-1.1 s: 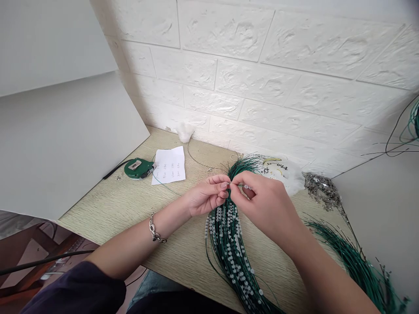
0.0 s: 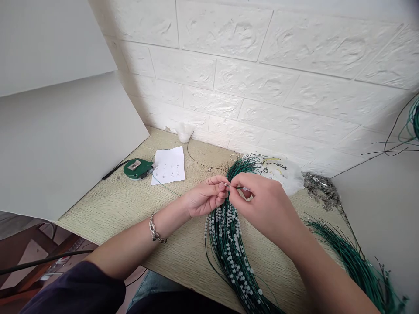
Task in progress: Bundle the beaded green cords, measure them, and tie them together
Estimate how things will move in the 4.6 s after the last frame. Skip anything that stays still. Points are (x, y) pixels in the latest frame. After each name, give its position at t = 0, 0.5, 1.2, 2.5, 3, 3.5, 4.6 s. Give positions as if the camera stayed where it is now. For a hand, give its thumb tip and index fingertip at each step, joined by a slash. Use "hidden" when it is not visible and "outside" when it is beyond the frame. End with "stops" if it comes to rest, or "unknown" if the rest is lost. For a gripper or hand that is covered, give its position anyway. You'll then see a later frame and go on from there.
single green cord with beads: (229, 185) (229, 185) (230, 185) (231, 183) (355, 150) (300, 201) (213, 189)
left hand: (227, 187)/(226, 184) (226, 186)/(227, 183) (228, 187)/(228, 183) (228, 179)/(227, 184) (274, 153)/(272, 168) unknown
right hand: (234, 190)/(234, 195) (234, 188)/(232, 192) (235, 189)/(233, 193) (236, 185)/(237, 190) (354, 159)/(350, 164) (304, 154)/(296, 158) (219, 191)/(215, 193)

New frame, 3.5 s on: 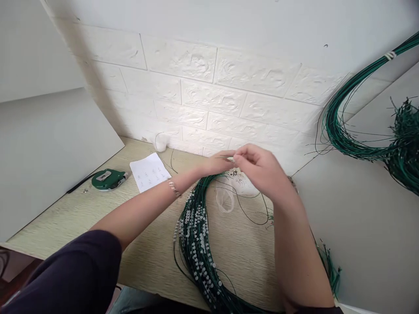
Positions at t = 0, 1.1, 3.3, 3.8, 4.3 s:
single green cord with beads: (239, 196) (176, 194) (196, 135) (229, 225) (225, 235)
right hand: (239, 158)/(235, 161) (181, 196)/(178, 198) unknown

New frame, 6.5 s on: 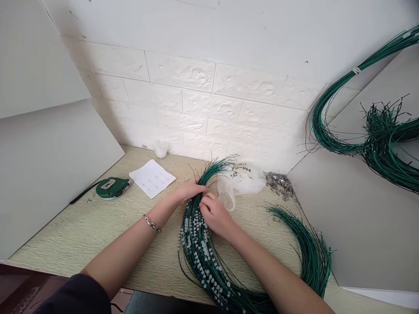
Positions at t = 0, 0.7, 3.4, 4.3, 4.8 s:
bundle of beaded green cords: (209, 270) (212, 285) hidden (200, 280) (197, 282)
pale rubber band: hidden hidden (202, 183) (200, 170) (203, 187)
right hand: (203, 202)/(204, 210) (209, 213)/(213, 216) (179, 188)/(195, 159) (193, 168)/(195, 176) (193, 181)/(193, 193)

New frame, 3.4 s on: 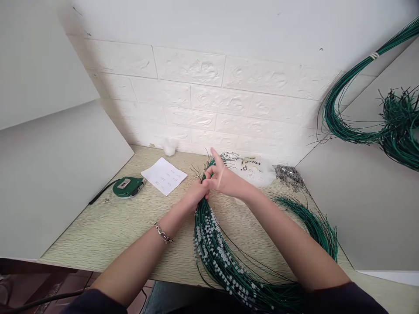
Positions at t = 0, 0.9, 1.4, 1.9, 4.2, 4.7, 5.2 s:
bundle of beaded green cords: hidden (225, 269) (223, 270) (223, 270) (238, 273) (241, 269) (244, 276)
pale rubber band: (219, 177) (213, 165) (219, 181) (214, 184) (202, 178) (203, 183) (211, 177)
right hand: (198, 183)/(208, 155) (207, 164)/(209, 171) (210, 176)/(209, 188) (201, 185)/(203, 187) (199, 196)/(208, 197) (218, 169)/(218, 178) (218, 172)/(219, 181)

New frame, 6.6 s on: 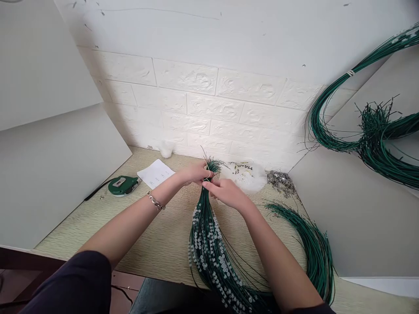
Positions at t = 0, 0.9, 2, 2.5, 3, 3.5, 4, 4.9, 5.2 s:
bundle of beaded green cords: (217, 272) (218, 273) (214, 272) (201, 276) (205, 263) (208, 267) (211, 269) (218, 274) (218, 274)
pale rubber band: (208, 173) (205, 177) (205, 190) hidden hidden hidden hidden hidden hidden
pale rubber band: hidden hidden hidden hidden (189, 178) (189, 178) (189, 178) (203, 191) (204, 190)
left hand: (216, 178)/(217, 171) (213, 173)/(212, 170) (213, 190)/(210, 193) (214, 197)/(210, 203) (208, 181)/(207, 192) (206, 178)/(213, 182) (186, 167)/(191, 157) (208, 191)/(205, 193) (204, 193)/(201, 194)
right hand: (203, 183)/(211, 195) (201, 189)/(206, 198) (209, 186)/(209, 191) (237, 158)/(240, 160) (204, 188)/(208, 198) (190, 203)/(188, 197) (197, 203)/(197, 198) (204, 195)/(204, 197) (203, 194)/(204, 194)

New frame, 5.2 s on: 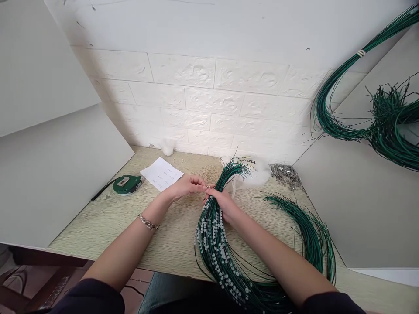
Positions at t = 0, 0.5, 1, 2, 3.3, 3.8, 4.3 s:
pale rubber band: (206, 186) (204, 185) (203, 189) (200, 187) (104, 216) (181, 188) (213, 185)
left hand: (206, 188)/(204, 190) (202, 181)/(200, 183) (202, 188)/(199, 190) (202, 184)/(199, 188) (72, 204)/(107, 198) (191, 176)/(198, 170) (223, 185)/(223, 187)

